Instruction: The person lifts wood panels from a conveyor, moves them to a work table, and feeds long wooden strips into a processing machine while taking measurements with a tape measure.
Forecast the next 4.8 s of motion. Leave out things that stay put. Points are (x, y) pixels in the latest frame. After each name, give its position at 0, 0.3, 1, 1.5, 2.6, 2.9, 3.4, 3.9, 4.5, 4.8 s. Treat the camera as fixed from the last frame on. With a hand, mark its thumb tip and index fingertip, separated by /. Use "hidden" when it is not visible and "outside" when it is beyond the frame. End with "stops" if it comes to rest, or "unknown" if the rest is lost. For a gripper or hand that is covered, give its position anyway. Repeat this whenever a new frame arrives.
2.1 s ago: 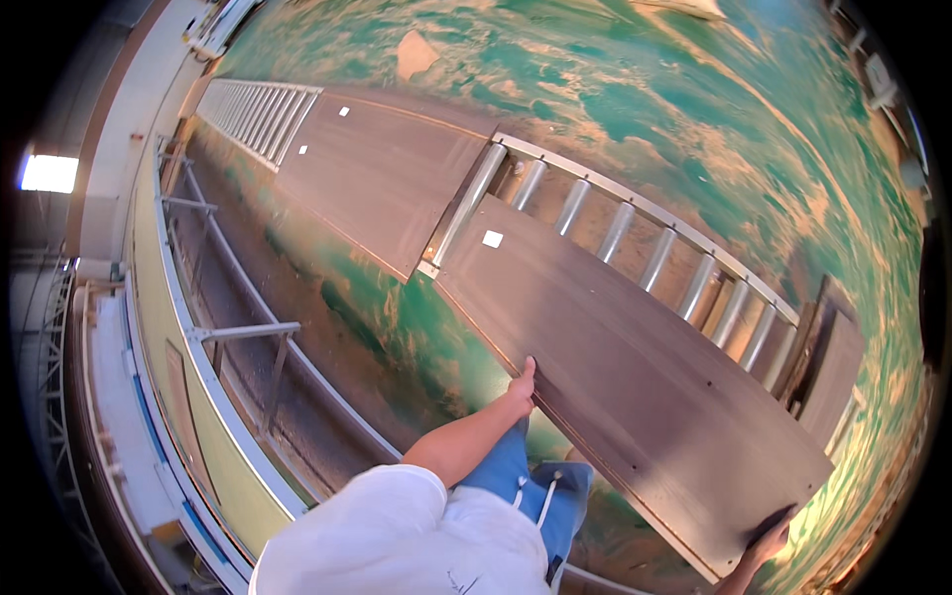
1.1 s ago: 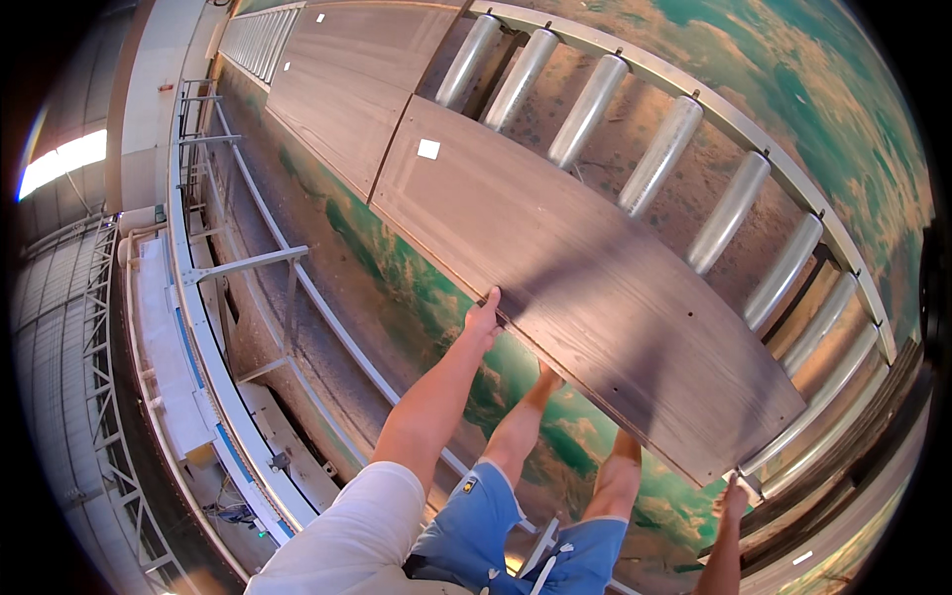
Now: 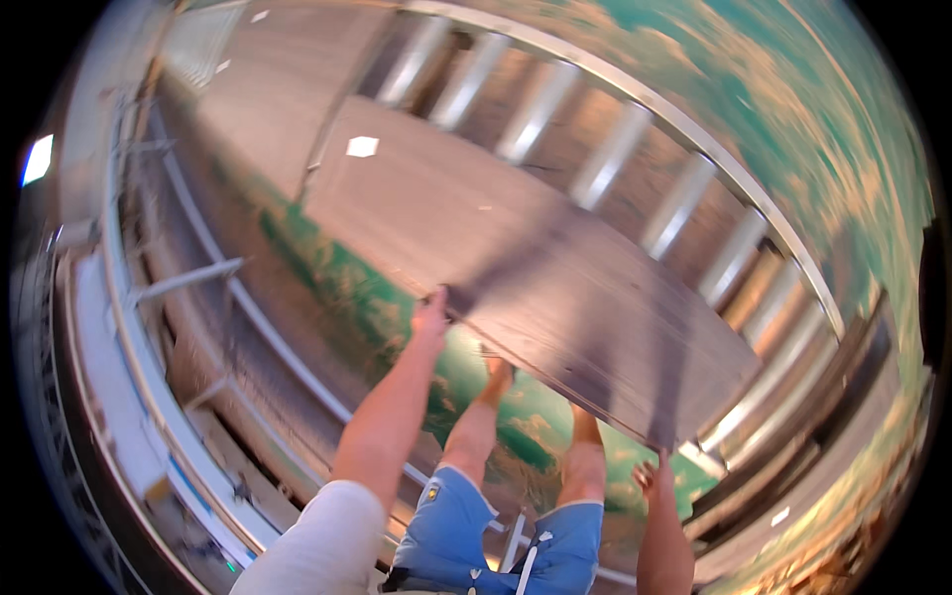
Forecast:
narrow brown wood panel: (535, 268) (339, 242) stops
wide brown wood panel: (78, 443) (78, 443) (78, 443) (319, 585) (234, 576) (209, 535) (176, 430) (76, 350) (123, 271) (91, 249)
left hand: (440, 286)/(435, 293) (413, 455)/(410, 453) outside/(319, 588) outside outside outside/(270, 580) (169, 449)/(185, 432) (144, 298)/(160, 290) (142, 216)/(161, 219) (134, 198)/(150, 202)
right hand: (662, 449)/(653, 454) (608, 470)/(609, 469) (236, 516)/(236, 508) (255, 552)/(242, 540) (165, 488)/(185, 473) (188, 448)/(244, 439) (668, 491)/(674, 457) (518, 587)/(545, 570) (272, 507)/(302, 509) (206, 463)/(225, 467)

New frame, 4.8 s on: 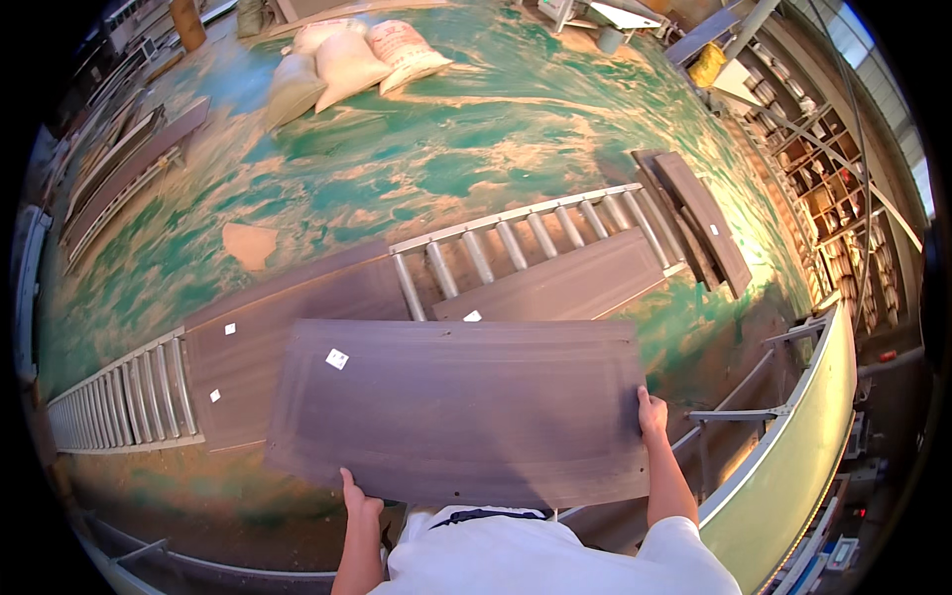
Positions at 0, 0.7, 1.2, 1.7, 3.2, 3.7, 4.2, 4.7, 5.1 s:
narrow brown wood panel: (558, 290) (558, 290) (558, 290) (558, 290) (558, 290) (558, 290) (529, 297) (526, 309) (522, 310)
wide brown wood panel: (464, 412) (488, 394) (496, 382) (525, 332) (513, 237) (492, 250) (488, 260) stops
left hand: (341, 465)/(360, 458) (368, 423)/(383, 422) (371, 414)/(387, 412) (403, 380)/(419, 378) (479, 276)/(482, 280) (494, 357)/(491, 372) (509, 370)/(514, 376) (505, 370)/(513, 375) (498, 373)/(506, 379)
right hand: (642, 387)/(641, 405) (659, 391)/(656, 406) (658, 365)/(662, 381) (673, 301)/(681, 320) (603, 178)/(608, 186) (578, 184)/(585, 191) (579, 196)/(590, 202) (618, 240)/(624, 233) (619, 245)/(625, 242)

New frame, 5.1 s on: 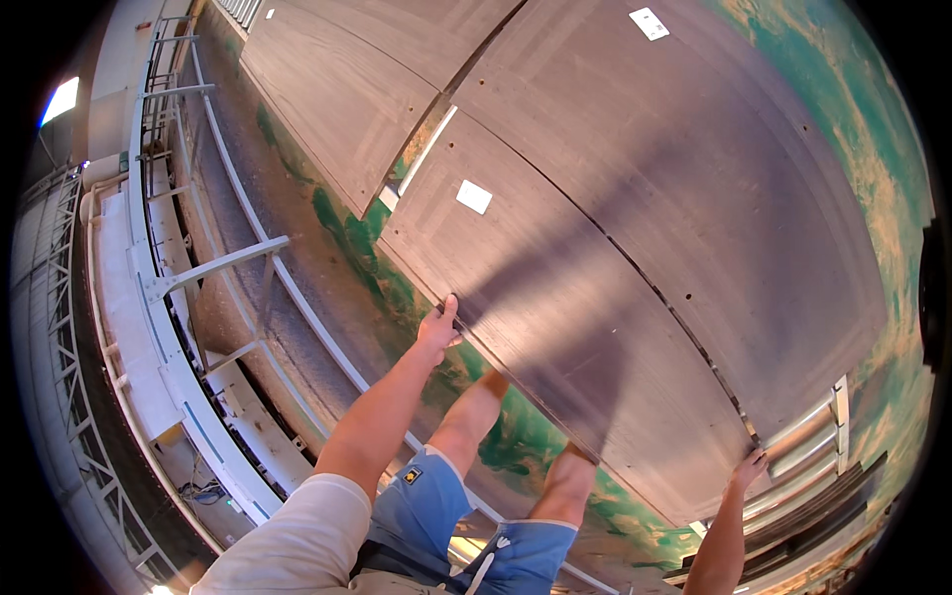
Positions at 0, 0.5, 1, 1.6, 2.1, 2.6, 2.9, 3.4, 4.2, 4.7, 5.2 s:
narrow brown wood panel: (565, 312) (556, 306) (544, 292) (533, 268) (542, 273) stops
wide brown wood panel: (707, 193) (707, 193) (707, 193) (707, 193) (707, 193) (673, 188) (682, 188) (680, 181) (677, 191) (685, 175) (682, 166)
left hand: (453, 295)/(460, 309) (441, 287)/(445, 297) (420, 79)/(399, 58) (442, 65)/(416, 48) (436, 74)/(410, 53) (433, 68)/(406, 47) unknown
right hand: (760, 447)/(766, 452) (739, 440)/(754, 445) (717, 452)/(723, 466) (719, 453)/(718, 470) (755, 448)/(766, 457) (805, 402)/(803, 414) (798, 408)/(797, 420) (798, 110)/(828, 110) (785, 96)/(815, 96) (793, 90)/(813, 108) (790, 88)/(807, 107)

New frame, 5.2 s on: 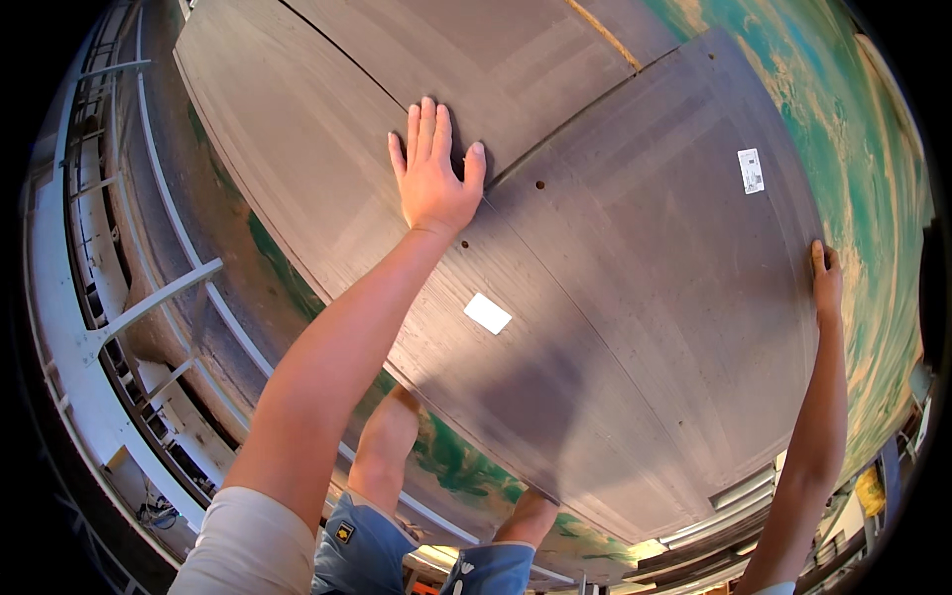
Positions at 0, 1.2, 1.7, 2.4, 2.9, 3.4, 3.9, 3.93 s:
long narrow brown wood panel: (305, 164) (305, 164) (305, 164) (250, 51) stops
long brown panel with orange edge: (476, 59) (476, 59) (476, 59) outside outside outside outside outside
left hand: (478, 148)/(442, 107) (499, 165)/(460, 115) (229, 224)/(235, 222) (240, 124)/(252, 141) (238, 123)/(250, 141) (238, 122)/(249, 138) (234, 116)/(248, 130) (234, 115)/(248, 129)
right hand: (817, 243)/(820, 249) (624, 198)/(666, 146) (604, 186)/(650, 154) outside outside stops

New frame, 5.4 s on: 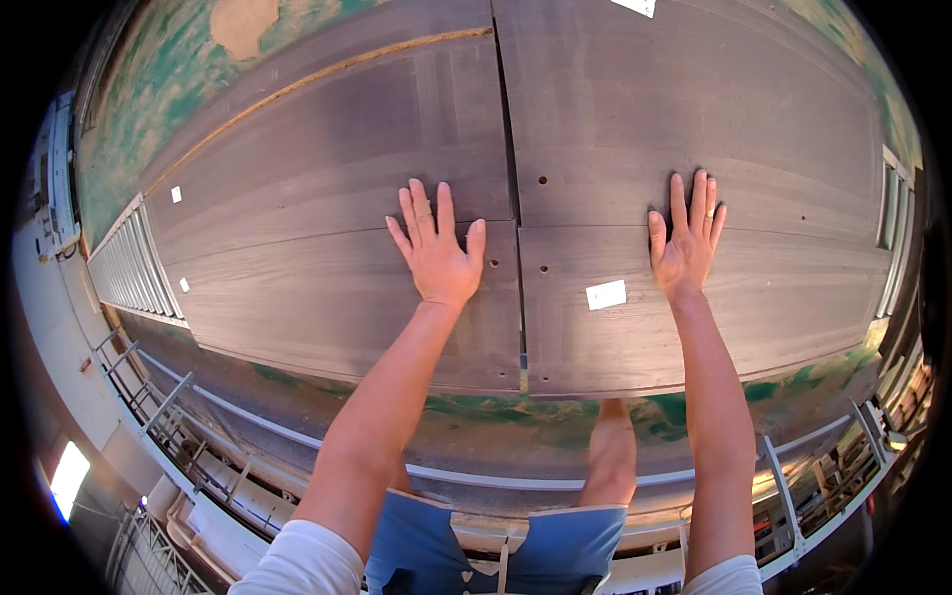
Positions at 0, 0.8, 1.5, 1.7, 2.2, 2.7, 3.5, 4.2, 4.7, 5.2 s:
narrow brown wood panel: (729, 309) (709, 309) (719, 290) (719, 290) (719, 290) (719, 290) (719, 290) hidden hidden hidden
wide brown wood panel: (699, 112) (702, 109) (708, 94) (708, 94) (708, 94) (708, 94) (708, 94) hidden hidden hidden
left hand: (477, 220)/(439, 185) (458, 227)/(427, 191) (456, 219)/(430, 183) (467, 225)/(442, 184) (670, 507)/(636, 503) (820, 416)/(802, 392) unknown
right hand: (656, 210)/(678, 176) (633, 207)/(656, 169) (627, 208)/(652, 163) (619, 226)/(649, 171) (745, 507)/(733, 505) (797, 547)/(796, 543) unknown

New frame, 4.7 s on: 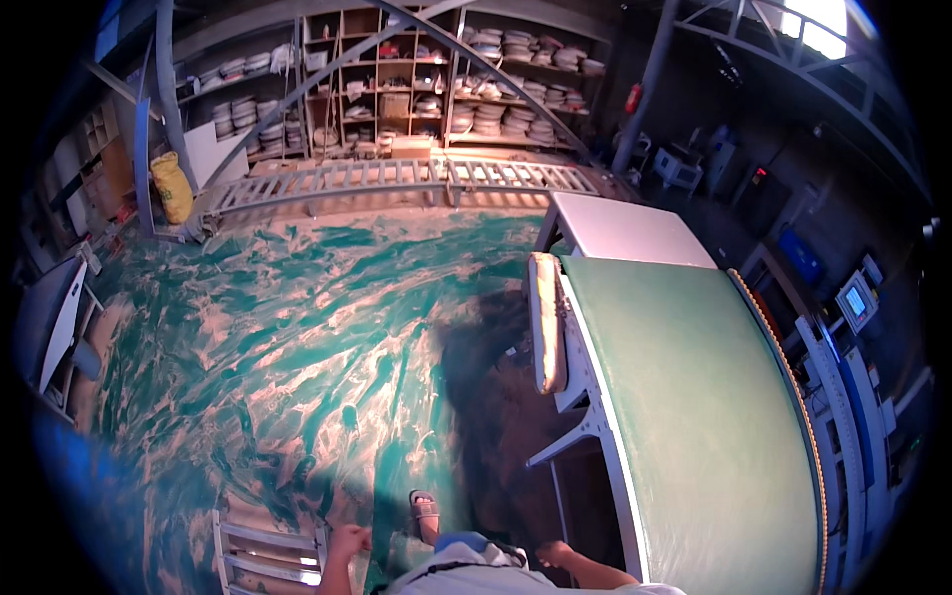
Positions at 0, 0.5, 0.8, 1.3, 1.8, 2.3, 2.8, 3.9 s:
left hand: (365, 531)/(363, 535) (335, 430)/(333, 434) (356, 273)/(356, 272) (413, 237)/(411, 241) (495, 165)/(493, 168) (526, 181)/(523, 184) (594, 163)/(593, 166) (590, 182)/(590, 188)
right hand: (530, 552)/(532, 556) (459, 345)/(461, 347) (481, 278)/(484, 284) (530, 190)/(533, 194) (574, 195)/(576, 200) (607, 178)/(608, 182) (624, 181)/(623, 184) (600, 184)/(600, 185)

